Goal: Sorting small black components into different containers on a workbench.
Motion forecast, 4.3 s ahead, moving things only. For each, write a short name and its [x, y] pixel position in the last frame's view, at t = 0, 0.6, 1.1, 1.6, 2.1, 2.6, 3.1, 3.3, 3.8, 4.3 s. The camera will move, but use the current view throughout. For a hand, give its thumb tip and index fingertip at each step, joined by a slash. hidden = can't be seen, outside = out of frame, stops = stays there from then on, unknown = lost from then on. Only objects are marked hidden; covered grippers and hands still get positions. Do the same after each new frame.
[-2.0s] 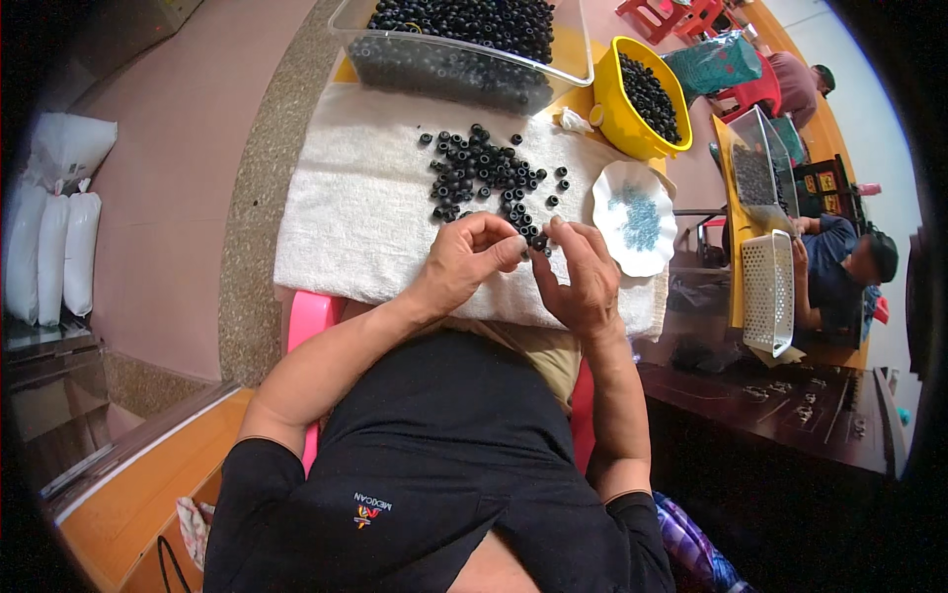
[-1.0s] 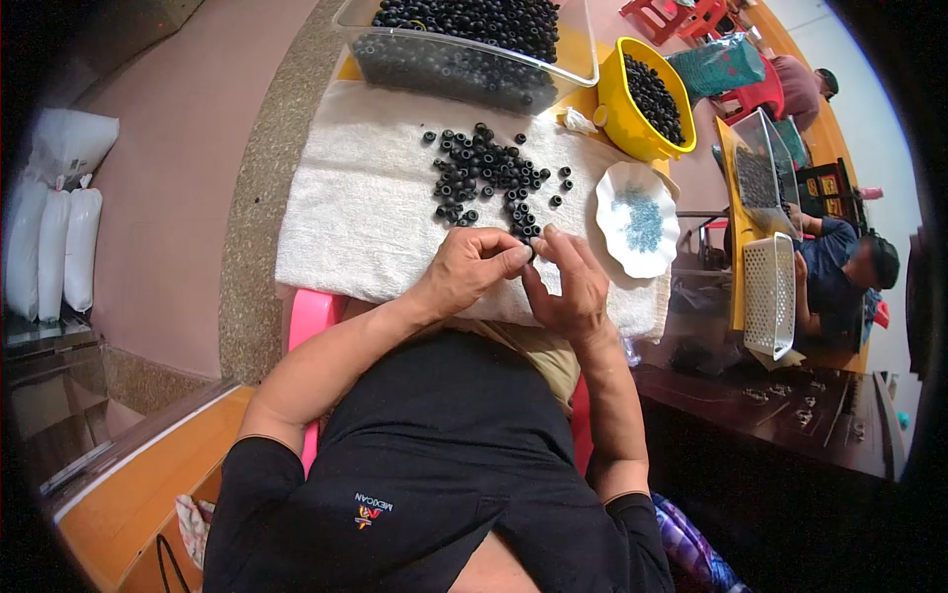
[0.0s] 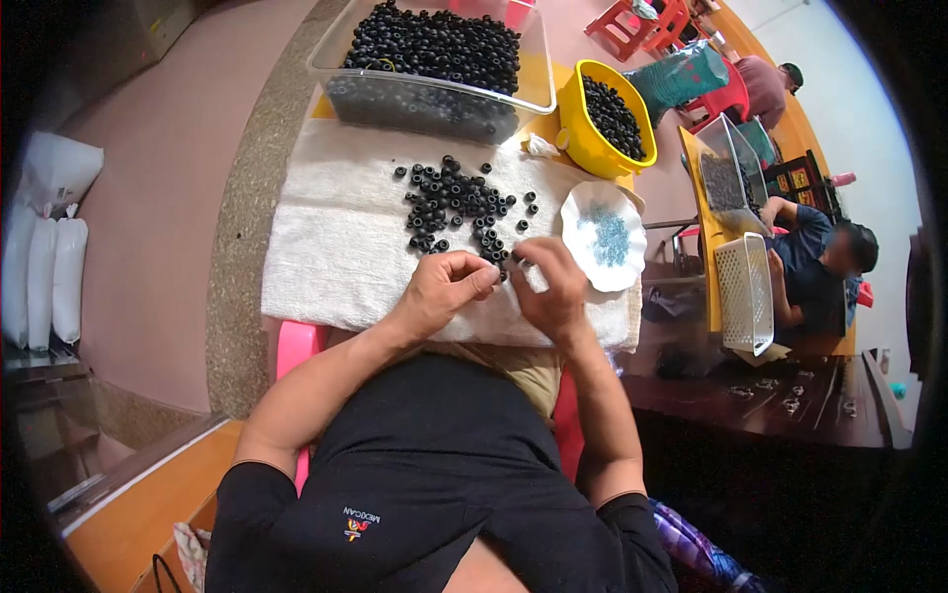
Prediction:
right hand: [514, 262]/[523, 244] [564, 206]/[564, 191] [529, 237]/[529, 223] [497, 286]/[493, 267] [486, 291]/[491, 252] [567, 260]/[567, 241] [594, 250]/[585, 244] [592, 250]/[584, 244] [582, 251]/[583, 243] [505, 292]/[503, 286]

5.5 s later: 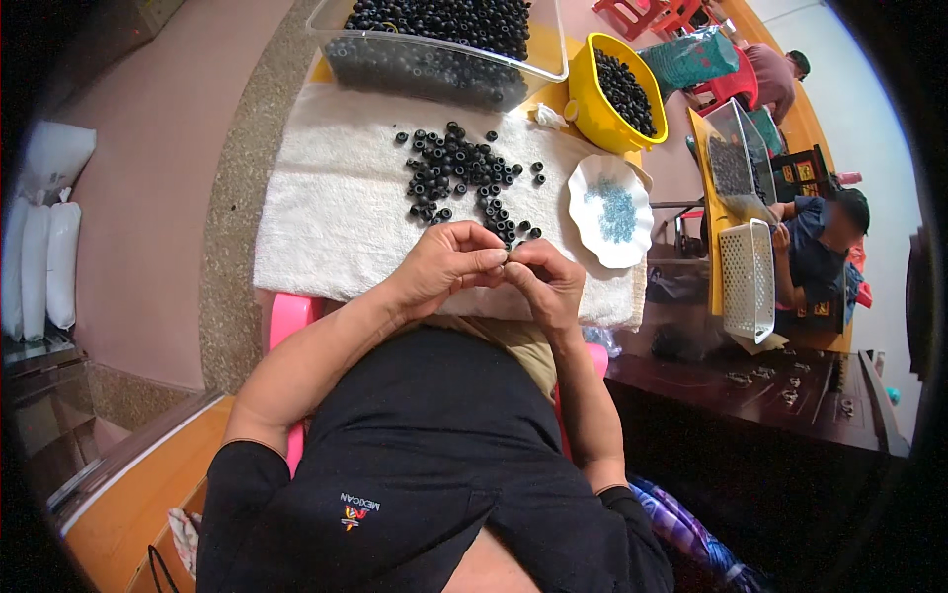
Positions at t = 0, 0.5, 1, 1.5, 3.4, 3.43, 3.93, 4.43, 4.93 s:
left hand: [497, 255]/[500, 250] [500, 256]/[500, 252] [500, 255]/[505, 254] [501, 257]/[500, 257] [465, 207]/[464, 206] stops
right hand: [508, 268]/[510, 262] [504, 269]/[514, 256] [508, 267]/[519, 257] [500, 274]/[504, 255] [527, 250]/[521, 231] [528, 249]/[521, 231] [504, 234]/[495, 213] [497, 236]/[490, 218] [498, 237]/[487, 224]

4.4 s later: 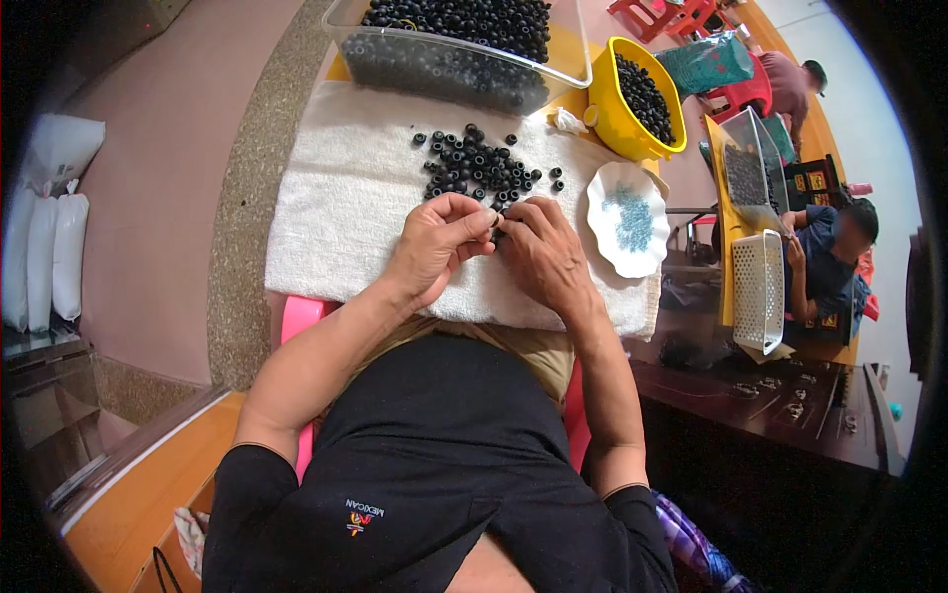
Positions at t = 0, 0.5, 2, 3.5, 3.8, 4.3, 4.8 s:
small black ring-shaped cap: hidden hidden hidden hidden [492, 193] [503, 211] [513, 232]
left hand: [482, 213]/[482, 212] [484, 214]/[484, 213] [490, 222]/[488, 218] [490, 220]/[483, 219] [489, 221]/[483, 220] [492, 224]/[488, 220] [502, 238]/[504, 234]
right hand: [514, 242]/[507, 224] [514, 244]/[504, 230] [504, 208]/[502, 192] [492, 210]/[481, 186] [514, 199]/[502, 181] [511, 218]/[507, 213] [521, 235]/[515, 227]

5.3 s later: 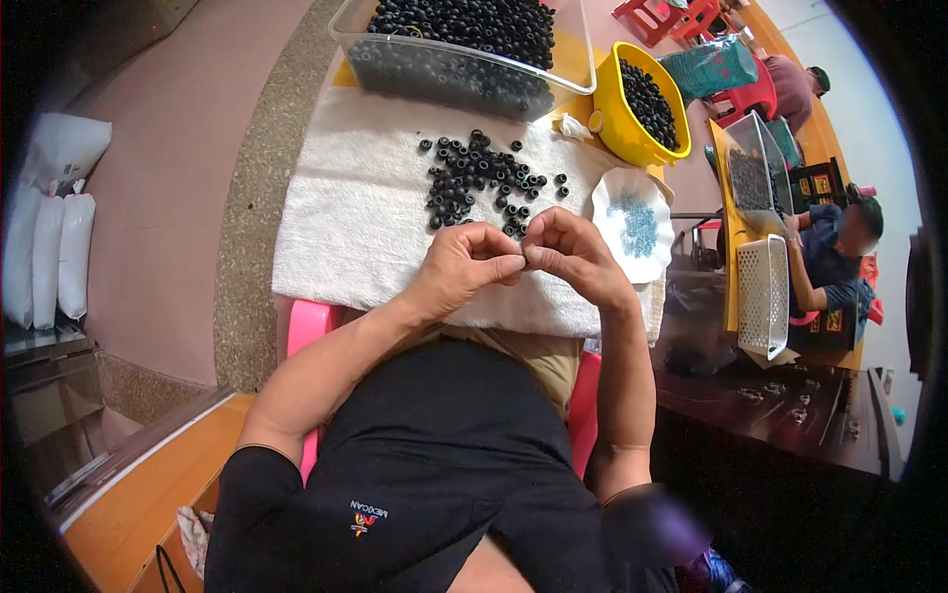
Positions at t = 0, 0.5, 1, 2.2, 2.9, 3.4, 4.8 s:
left hand: [516, 261]/[517, 257] [515, 259]/[512, 255] [513, 254]/[511, 250] [507, 238]/[509, 238] [513, 248]/[525, 248] [512, 250]/[521, 258] [516, 256]/[522, 260]
right hand: [532, 254]/[531, 240] [525, 254]/[533, 247] [527, 248]/[533, 248] [523, 251]/[552, 232] [524, 255]/[546, 236] [516, 262]/[528, 250] [529, 266]/[534, 249]

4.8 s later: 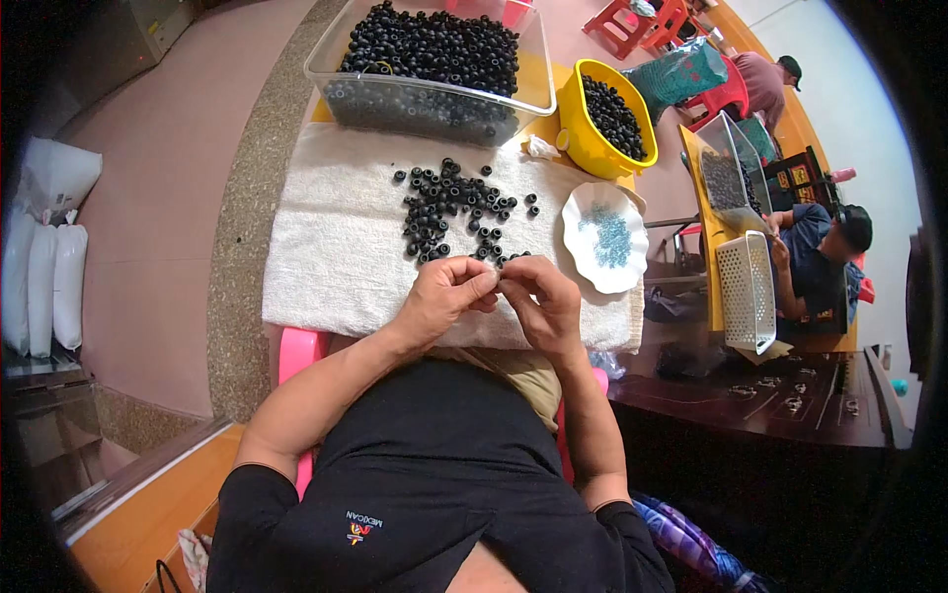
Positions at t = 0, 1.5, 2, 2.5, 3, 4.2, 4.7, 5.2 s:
left hand: [490, 276]/[497, 279] [493, 280]/[496, 277] [507, 303]/[508, 300] stops
right hand: [504, 285]/[507, 268] [626, 147]/[633, 132] [491, 238]/[492, 225] [479, 220]/[483, 212] [462, 219]/[450, 188] [513, 241]/[509, 227] [544, 281]/[546, 265] [537, 287]/[538, 271]

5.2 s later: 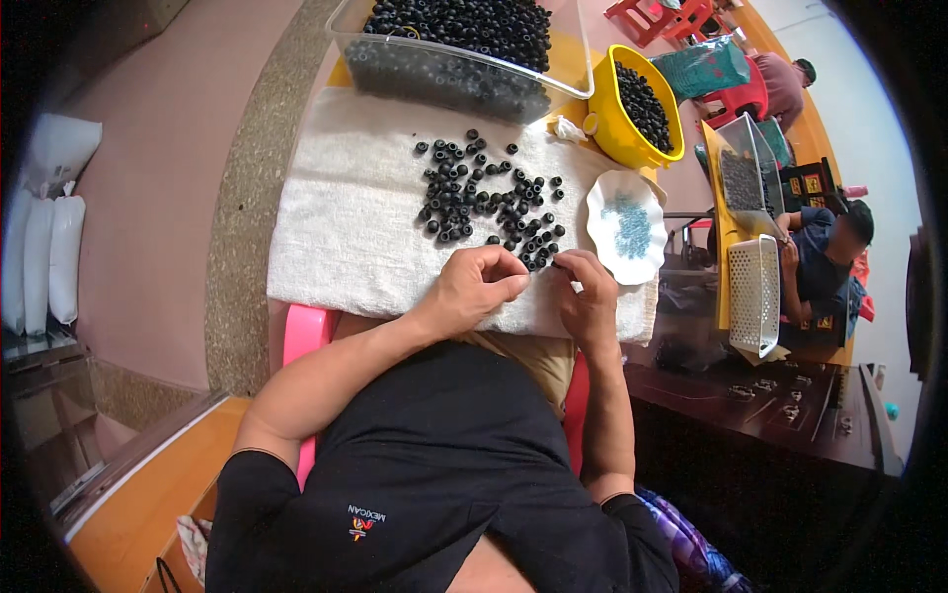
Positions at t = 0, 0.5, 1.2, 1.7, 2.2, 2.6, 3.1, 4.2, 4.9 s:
small black ring-shaped cap: [552, 261] [544, 270] [530, 285] [529, 287] [532, 287] [527, 289] [532, 288] hidden hidden
right hand: [556, 272]/[559, 256] [521, 292]/[537, 278] [525, 300]/[542, 269] [521, 298]/[540, 274] [531, 296]/[537, 274] [521, 301]/[533, 276] [526, 301]/[534, 276] [608, 225]/[606, 217] [618, 228]/[621, 221]

